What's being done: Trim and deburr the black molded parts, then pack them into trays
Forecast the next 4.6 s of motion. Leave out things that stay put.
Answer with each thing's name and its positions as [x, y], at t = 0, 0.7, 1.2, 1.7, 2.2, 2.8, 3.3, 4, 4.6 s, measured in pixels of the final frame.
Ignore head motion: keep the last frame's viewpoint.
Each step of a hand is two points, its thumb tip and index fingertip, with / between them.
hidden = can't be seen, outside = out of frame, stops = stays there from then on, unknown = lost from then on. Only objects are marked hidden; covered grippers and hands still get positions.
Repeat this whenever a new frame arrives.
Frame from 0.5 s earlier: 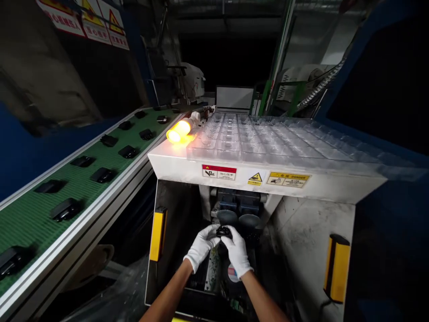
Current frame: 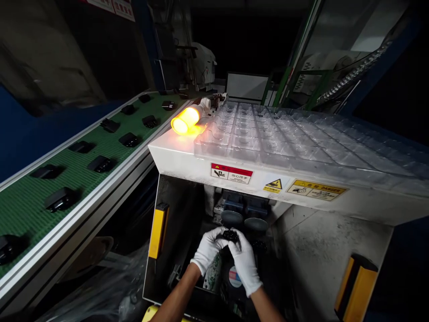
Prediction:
left hand: [229, 236]/[231, 232] [226, 274]/[228, 271] unknown
right hand: [231, 233]/[231, 226] [208, 255]/[211, 258] outside unknown

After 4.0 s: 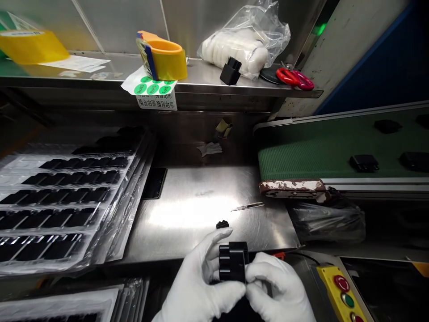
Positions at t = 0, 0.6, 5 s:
black molded connector housing: [233, 261] [223, 262] outside
red air blow gun: [280, 256] hidden outside
left hand: [243, 292]/[233, 236] [238, 284]/[234, 264] [273, 301]/[270, 296]
right hand: [250, 285]/[245, 291] [239, 277]/[240, 276] outside

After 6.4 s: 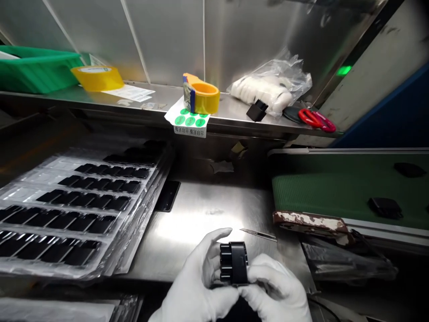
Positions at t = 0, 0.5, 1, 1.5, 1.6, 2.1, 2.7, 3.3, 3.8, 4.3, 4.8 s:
black molded connector housing: [234, 263] [230, 277] [241, 291] [241, 299] [241, 301] [239, 292] [235, 285] [232, 295] [241, 307] [247, 311] [239, 286]
left hand: [239, 299]/[233, 236] [235, 309]/[236, 266] [250, 316]/[250, 291] [248, 311]/[258, 300] [242, 307]/[257, 296] outside/[241, 271] [245, 321]/[241, 272] outside/[239, 294] [233, 311]/[250, 311] [235, 313]/[257, 314] [254, 310]/[245, 279]
right hand: [237, 288]/[239, 289] [242, 299]/[239, 304] [253, 313]/[250, 316] [245, 300]/outside [252, 287]/outside [252, 283]/[262, 316] [241, 294]/[252, 315] [241, 312]/[234, 307] outside/[253, 261] outside/[256, 264] outside/[259, 291]

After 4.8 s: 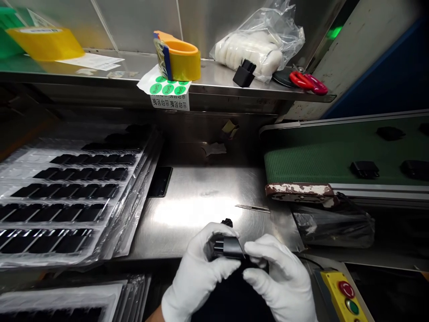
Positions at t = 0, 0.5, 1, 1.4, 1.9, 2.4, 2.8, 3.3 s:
black molded connector housing: [229, 249] [236, 258] [232, 249] [232, 252] [236, 261] [231, 270] [246, 298] [277, 317]
left hand: [244, 267]/[235, 242] [243, 268]/[245, 249] [242, 278]/[232, 226] [240, 279]/[237, 235] [237, 268]/[247, 263] [229, 267]/[237, 276] [245, 288]/[258, 313] outside
right hand: [245, 276]/[247, 249] [238, 271]/[242, 274] [235, 272]/[238, 271] [238, 272]/[242, 277] [252, 258]/[255, 280] [227, 297]/[238, 261] [232, 313]/[246, 270] outside/[282, 303]

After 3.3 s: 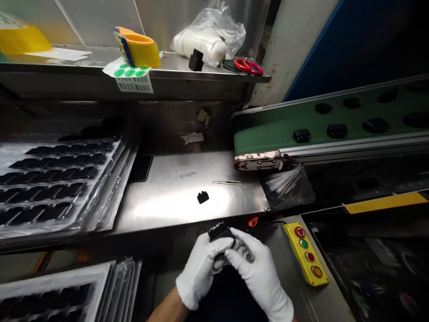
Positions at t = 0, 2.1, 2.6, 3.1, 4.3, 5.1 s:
black molded connector housing: [221, 235] [199, 258] [191, 286] [209, 285] [105, 310] [69, 248]
red air blow gun: [253, 222] [279, 248] [243, 310] [254, 299] hidden [254, 227]
left hand: [235, 242]/[232, 246] [213, 259]/[214, 252] [203, 286]/[200, 281] [219, 288]/[214, 287] [90, 308]/[119, 300] [64, 240]/[79, 248]
right hand: [229, 248]/[230, 231] [264, 239]/[265, 233] outside outside unknown

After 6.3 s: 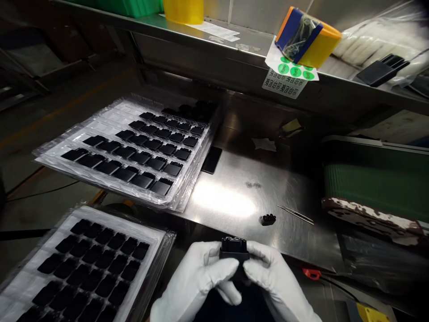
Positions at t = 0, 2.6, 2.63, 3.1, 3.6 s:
black molded connector housing: [234, 255] [308, 265] [318, 271] outside [320, 305]
red air blow gun: [312, 274] [312, 274] [312, 274] [324, 276] [339, 280]
left hand: [237, 260]/[245, 259] [340, 294]/[335, 296] [340, 294]/[335, 296] outside [339, 320]/[333, 311]
right hand: [241, 269]/[229, 250] [320, 214]/[316, 210] [322, 215]/[317, 210] [372, 268]/[359, 273] [326, 266]/[322, 261]

